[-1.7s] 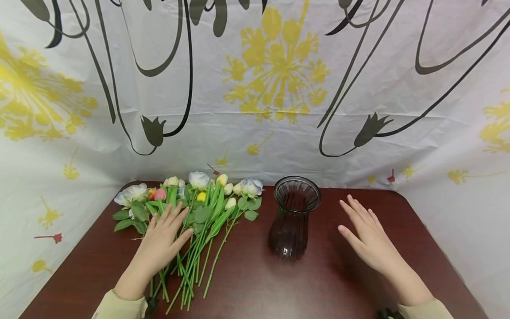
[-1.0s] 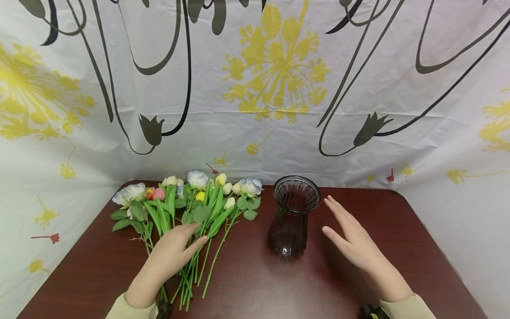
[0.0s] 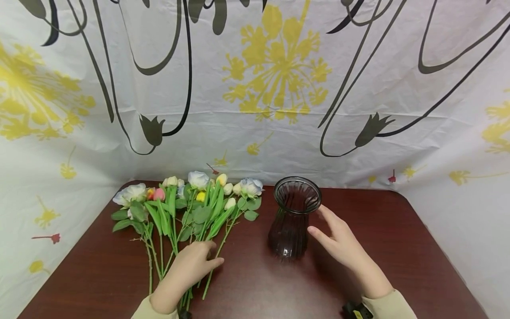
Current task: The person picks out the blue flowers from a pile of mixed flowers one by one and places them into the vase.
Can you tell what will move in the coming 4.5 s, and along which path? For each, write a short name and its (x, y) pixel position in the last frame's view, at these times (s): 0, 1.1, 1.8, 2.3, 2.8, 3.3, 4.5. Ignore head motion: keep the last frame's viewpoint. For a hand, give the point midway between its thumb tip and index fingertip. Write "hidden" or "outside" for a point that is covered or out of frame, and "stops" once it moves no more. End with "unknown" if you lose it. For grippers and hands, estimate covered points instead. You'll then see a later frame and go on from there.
pale blue rose with leafy stem: (234, 219) (234, 219) (235, 220) (235, 220) (235, 220) (235, 218) (238, 196)
left hand: (225, 259) (222, 264) (220, 269) (215, 269) (215, 264) (217, 261) (228, 248)
right hand: (315, 215) (304, 213) stops

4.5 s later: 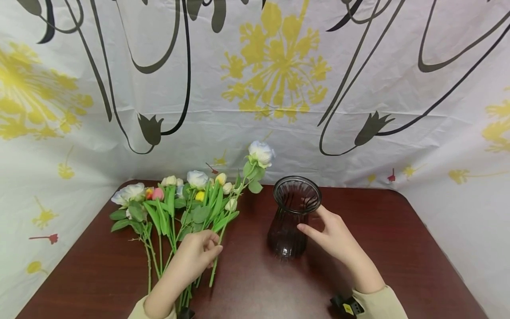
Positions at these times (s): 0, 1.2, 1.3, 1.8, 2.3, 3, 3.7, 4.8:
pale blue rose with leafy stem: (237, 196) (260, 174) (262, 175) (279, 181) (303, 197) (320, 216) (326, 215) (364, 201)
left hand: (227, 248) (243, 240) (244, 242) (252, 253) (265, 264) (276, 272) (278, 269) (272, 256)
right hand: (303, 215) (338, 198) (343, 197) (339, 207) (325, 216) (321, 224) (324, 221) (366, 202)

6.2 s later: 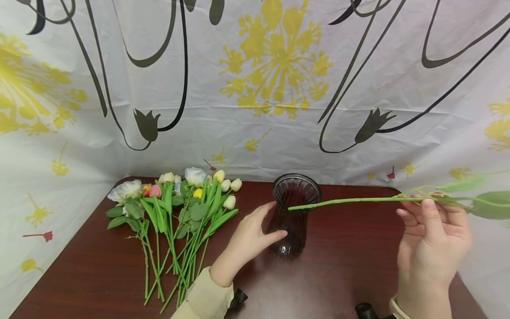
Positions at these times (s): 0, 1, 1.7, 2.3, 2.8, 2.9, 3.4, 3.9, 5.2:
pale blue rose with leafy stem: (418, 198) (408, 198) (382, 199) (372, 199) (361, 201) (361, 201) (359, 202) (337, 201) (323, 198)
right hand: (430, 196) (414, 196) (383, 197) (369, 199) (357, 201) (356, 201) (352, 202) (332, 202) (323, 200)

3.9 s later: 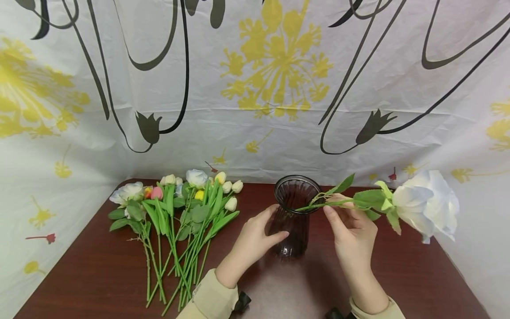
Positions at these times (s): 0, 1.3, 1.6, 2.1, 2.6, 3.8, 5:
pale blue rose with leafy stem: (339, 202) (324, 199) stops
left hand: (289, 218) (290, 218) (289, 219) (277, 223) (258, 217) (201, 199) (188, 212)
right hand: (333, 204) (325, 201) (320, 204) (311, 210) (307, 210) (305, 214) (305, 215)

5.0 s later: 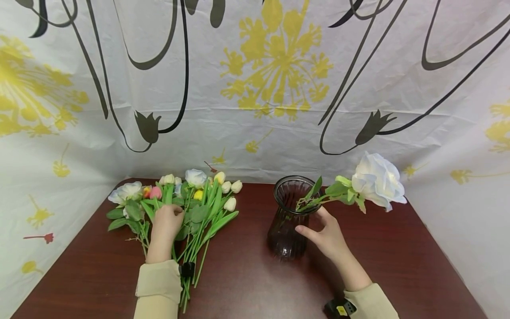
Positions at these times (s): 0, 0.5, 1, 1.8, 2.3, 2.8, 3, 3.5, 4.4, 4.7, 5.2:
pale blue rose with leafy stem: (189, 211) (189, 211) (190, 211) (189, 208) (187, 202) (179, 195) (175, 191) (176, 190) (181, 190) (185, 188) (187, 185)
left hand: (187, 211) (188, 215) (189, 216) (191, 208) (190, 199) (182, 189) (178, 186) (177, 185) (183, 184) stops

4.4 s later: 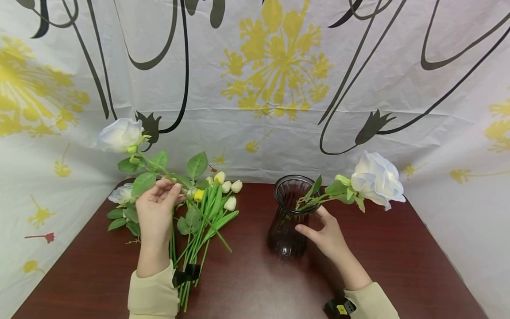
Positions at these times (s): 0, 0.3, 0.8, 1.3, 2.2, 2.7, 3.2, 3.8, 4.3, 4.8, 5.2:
pale blue rose with leafy stem: (182, 189) (185, 187) (186, 184) (194, 182) (210, 189) (228, 196) (254, 209) (263, 214) (265, 213) (273, 209) (281, 203)
left hand: (183, 184) (184, 183) (183, 181) (190, 181) (213, 187) (234, 196) (257, 208) (271, 215) (272, 216) (271, 215) (273, 211)
right hand: (304, 213) (304, 212) (304, 213) (304, 213) (314, 215) (306, 229) (289, 242) (284, 249) (284, 252) (288, 248) (292, 245)

